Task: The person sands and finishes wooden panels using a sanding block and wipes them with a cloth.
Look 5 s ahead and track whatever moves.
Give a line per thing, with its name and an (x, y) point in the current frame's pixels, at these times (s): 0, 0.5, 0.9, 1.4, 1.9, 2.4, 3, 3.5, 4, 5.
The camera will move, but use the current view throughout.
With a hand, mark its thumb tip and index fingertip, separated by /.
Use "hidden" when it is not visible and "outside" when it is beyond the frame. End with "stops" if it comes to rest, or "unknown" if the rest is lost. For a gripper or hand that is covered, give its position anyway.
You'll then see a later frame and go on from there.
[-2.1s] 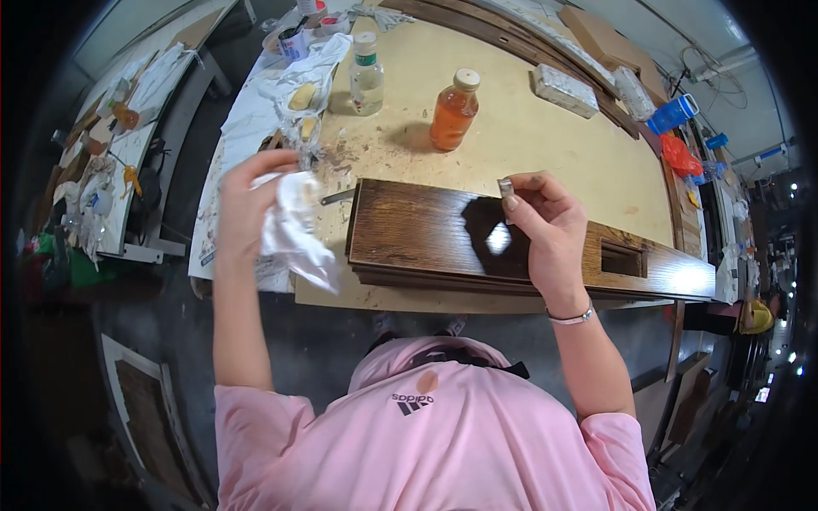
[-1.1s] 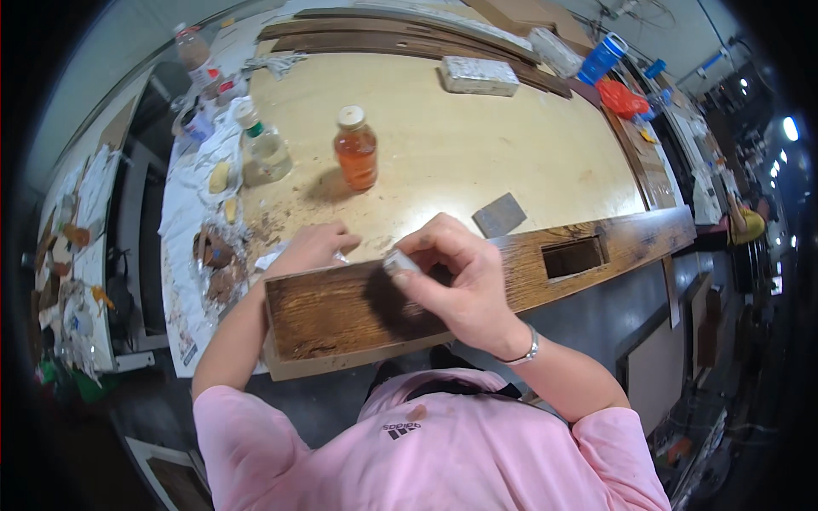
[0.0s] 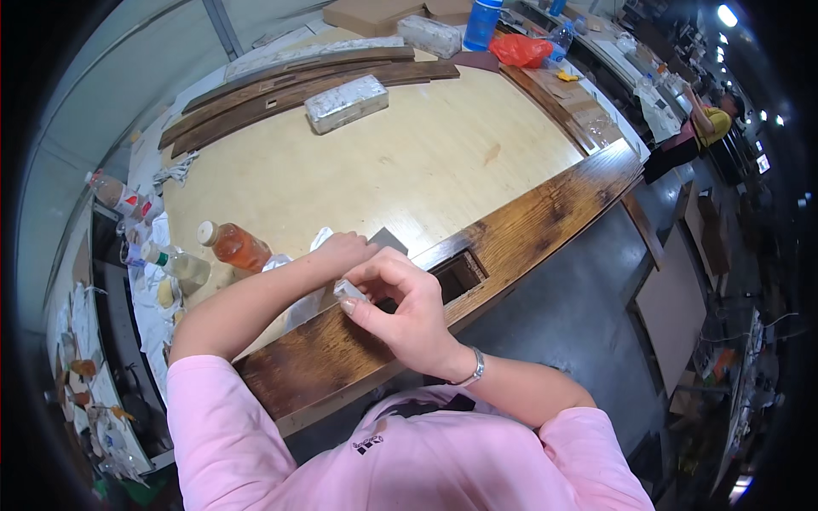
white cloth rag: (317, 243) (317, 243) (317, 243) (317, 243) (317, 243) (305, 271) (197, 449) (262, 461) (275, 457) (266, 380)
small folded sandpaper piece: (349, 293) (345, 289) (353, 276) (371, 269) (364, 273) (350, 279) (348, 277) (200, 351) (214, 361) (405, 232)
grey sanding block: (387, 243) (377, 238) (273, 238) (201, 371) (200, 305) stops
dark stained wooden panel with slot: (435, 287) (435, 287) (435, 287) (435, 287) (435, 287) (435, 287) (435, 287) (435, 287) (435, 287) (419, 267)
left hand: (364, 274)/(369, 256) (376, 257)/(374, 243) (246, 281)/(259, 241) (190, 401)/(186, 368) (207, 306)/(206, 276) (302, 287)/(329, 268) (185, 465)/(161, 425) (256, 469)/(224, 443) (266, 471)/(242, 449) (262, 395)/(245, 346)
right hand: (347, 302)/(348, 284) (338, 290)/(344, 279) (353, 285)/(356, 275) (369, 274)/(369, 261) (362, 277)/(363, 266) (353, 288)/(357, 276) (335, 280)/(339, 273) (199, 362)/(204, 354) (218, 359)/(229, 353) (430, 230)/(438, 225)

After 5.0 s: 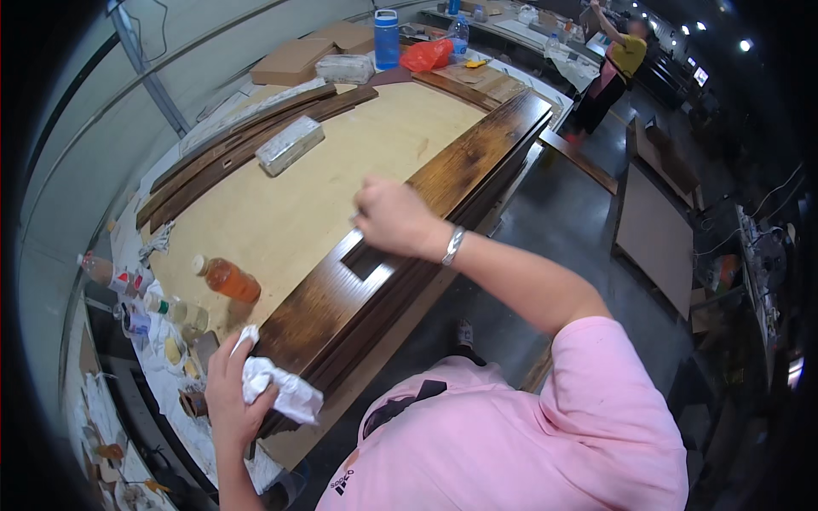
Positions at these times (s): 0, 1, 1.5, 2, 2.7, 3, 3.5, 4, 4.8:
white cloth rag: (275, 385) (291, 331) (285, 334) (278, 335) (270, 338) (270, 338) (272, 336) (296, 315) (251, 368)
small folded sandpaper piece: (357, 217) (502, 97) (513, 90) (528, 101) (544, 108) (548, 117) (521, 149) (488, 175) hidden
dark stained wooden panel with slot: (380, 247) (402, 218) (402, 220) (401, 228) (393, 231) (394, 232) (392, 233) (391, 234) (376, 241)
left hand: (270, 389)/(246, 343) (273, 321)/(253, 311) (267, 323)/(248, 315) (257, 322)/(240, 314) (249, 325)/(228, 321) (249, 324)/(229, 320) (249, 323)/(229, 318) (270, 311)/(253, 299) (258, 354)/(251, 345)
right hand: (375, 208)/(382, 204) (506, 100)/(507, 101) (516, 94)/(515, 94) (525, 102)/(524, 102) (541, 109)/(540, 108) (545, 120)/(546, 113) (525, 147)/(524, 136) (494, 182)/(490, 166) (250, 452)/(245, 445)

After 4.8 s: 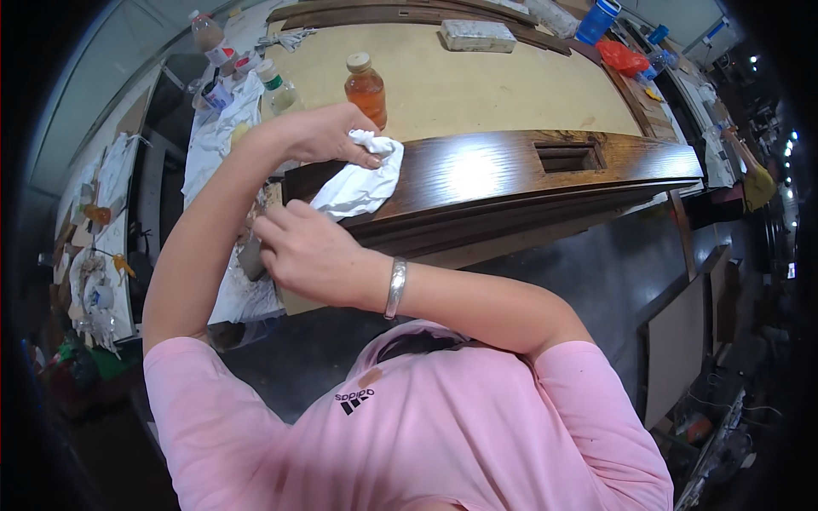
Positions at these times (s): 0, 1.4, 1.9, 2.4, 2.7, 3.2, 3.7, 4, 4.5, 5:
white cloth rag: (360, 179) (277, 185) (274, 188) (275, 186) (276, 187) (276, 187) (274, 188) (286, 174) (347, 174) (318, 119)
left hand: (375, 172)/(368, 160) (296, 226)/(294, 160) (295, 233)/(296, 165) (294, 233)/(296, 165) (291, 237)/(295, 165) (294, 233)/(295, 164) (294, 234)/(295, 166) (315, 204)/(307, 162) (383, 211)/(400, 194) (330, 104)/(334, 94)
right hand: (290, 267)/(291, 256) (492, 127)/(491, 119) stops

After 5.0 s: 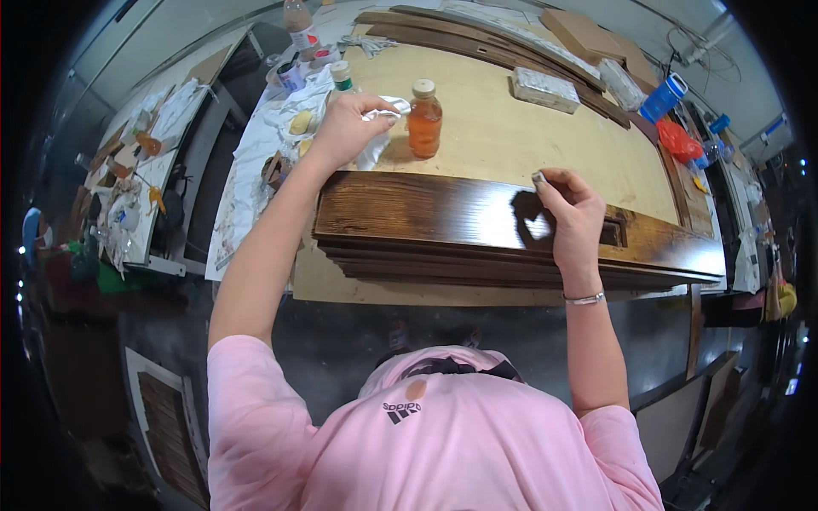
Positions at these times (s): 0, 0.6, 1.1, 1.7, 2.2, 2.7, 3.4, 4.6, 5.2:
white cloth rag: (376, 130) (422, 159) (422, 159) (422, 159) (422, 159) (422, 159) (422, 159) (420, 164) (403, 150)
thin metal scraper blade: hidden (345, 200) (324, 185) (410, 220) (438, 225) (436, 224) (388, 196) hidden hidden
left hand: (388, 120)/(394, 112) (340, 194)/(339, 192) (316, 187)/(319, 173) (380, 216)/(407, 208) (420, 220)/(439, 210) (414, 219)/(436, 209) (369, 203)/(384, 193) (406, 176)/(412, 167) (377, 125)/(406, 104)
right hand: (539, 182)/(539, 175) (552, 182)/(552, 173) (542, 181)/(543, 175) (535, 179)/(534, 171) (531, 179)/(531, 170) (534, 181)/(530, 177) (532, 180)/(530, 175) stops

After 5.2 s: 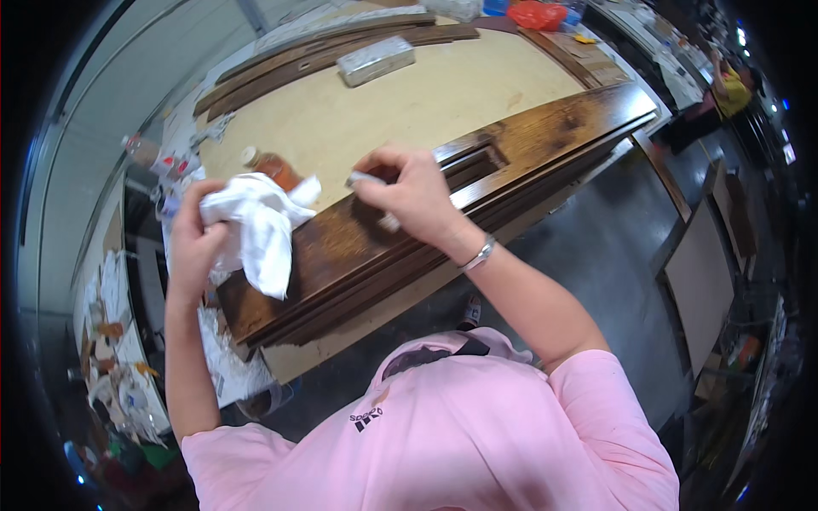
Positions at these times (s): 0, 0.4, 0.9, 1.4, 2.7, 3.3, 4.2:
white cloth rag: (258, 227) (289, 250) (308, 226) (294, 230) (302, 228) (374, 183) (383, 187)
small folded sandpaper piece: (362, 181) (417, 172) (527, 109) (593, 147) (602, 139) (564, 158) (476, 203)
dark stained wooden panel with slot: (447, 176) (474, 160) (488, 152) (490, 156) (486, 156) (440, 180) (445, 176)
left hand: (223, 228)/(233, 192) (258, 256)/(265, 220) (294, 225)/(297, 194) (296, 232)/(286, 202) (298, 231)/(293, 203) (336, 205)/(343, 199) (332, 207)/(338, 196)
right hand: (358, 184)/(360, 177) (425, 178)/(429, 165) (526, 106)/(529, 106) (595, 147)/(602, 139) (593, 142)/(598, 135) (309, 311)/(296, 299) (472, 210)/(479, 202)

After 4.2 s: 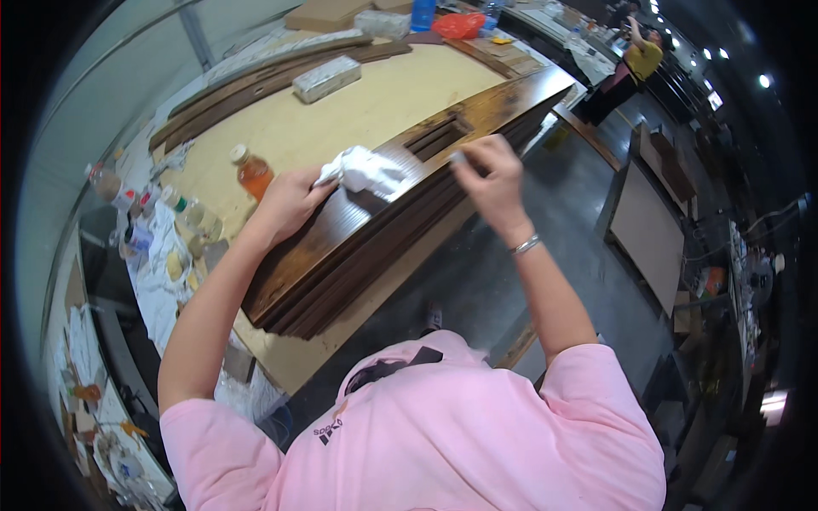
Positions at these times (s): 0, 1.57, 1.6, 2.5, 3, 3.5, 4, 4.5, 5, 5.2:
white cloth rag: (364, 172) (314, 171) (311, 174) (321, 183) hidden hidden hidden hidden hidden hidden
small folded sandpaper piece: (456, 158) hidden hidden (531, 113) (492, 189) (554, 280) (547, 332) (558, 320) (546, 323) (540, 326)
dark stained wooden panel with slot: (422, 149) (617, 130) (614, 127) (536, 95) (692, 160) (716, 201) stops
left hand: (332, 184)/(332, 177) (306, 186)/(304, 177) (305, 187)/(304, 178) (305, 198)/(307, 189) (373, 151)/(383, 136) (464, 118)/(466, 119) (553, 207)/(552, 204) (552, 204)/(550, 200) (543, 195)/(541, 191) (539, 193)/(537, 190)
right hand: (454, 164)/(458, 158) (463, 165)/(469, 158) (470, 164)/(475, 157) (524, 116)/(525, 108) (488, 196)/(493, 190) (547, 279)/(550, 277) (537, 332)/(540, 331) (550, 318)/(552, 319) (538, 321)/(538, 321) (533, 323)/(533, 324)

